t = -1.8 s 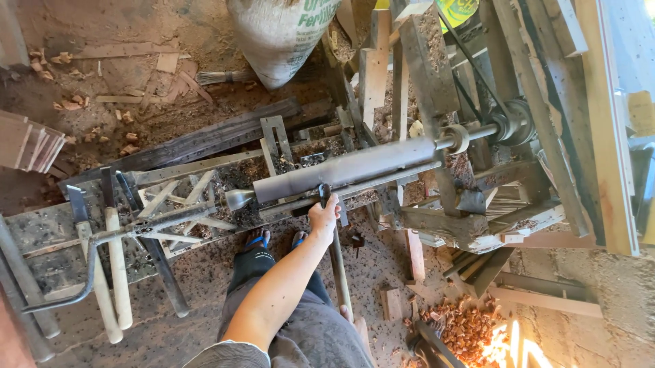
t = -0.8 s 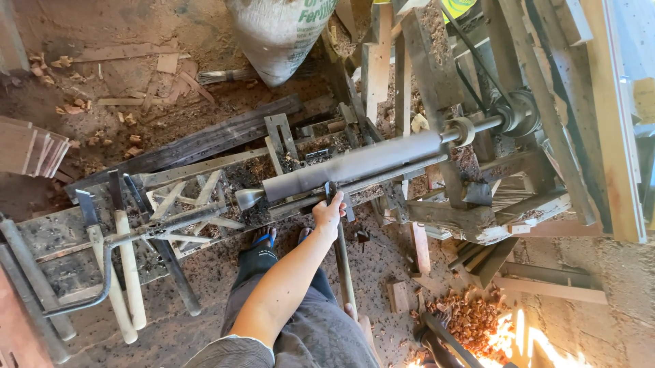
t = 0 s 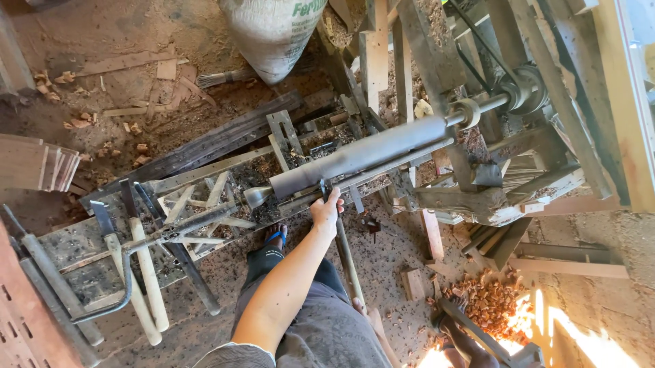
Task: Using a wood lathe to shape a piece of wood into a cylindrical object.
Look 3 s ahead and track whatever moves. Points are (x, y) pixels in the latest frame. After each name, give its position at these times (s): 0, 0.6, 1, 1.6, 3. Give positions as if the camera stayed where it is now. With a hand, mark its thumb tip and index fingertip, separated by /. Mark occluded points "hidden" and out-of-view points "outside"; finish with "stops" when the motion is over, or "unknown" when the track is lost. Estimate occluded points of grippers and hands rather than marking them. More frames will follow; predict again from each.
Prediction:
right hand: (353, 300)/(352, 319) (355, 298)/(357, 317) (356, 299)/(358, 317) (358, 296)/(358, 315) (365, 291)/(363, 309)

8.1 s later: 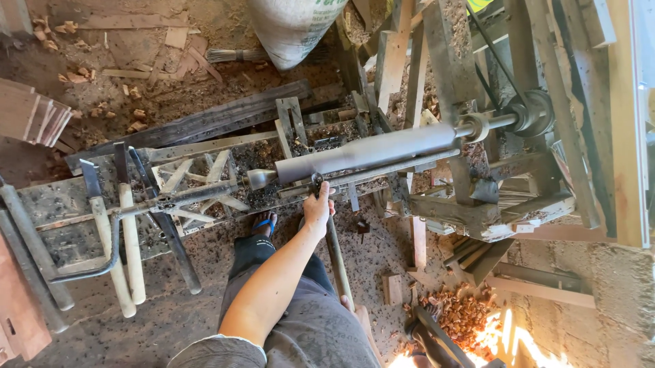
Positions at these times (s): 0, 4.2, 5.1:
long-handled woodturning gouge: (334, 245) (323, 251) (312, 255)
left hand: (326, 183)/(332, 193) (320, 187)/(329, 196) (305, 191)/(315, 199)
right hand: (343, 297)/(339, 316) (323, 364)/outside (321, 308)/(319, 328)

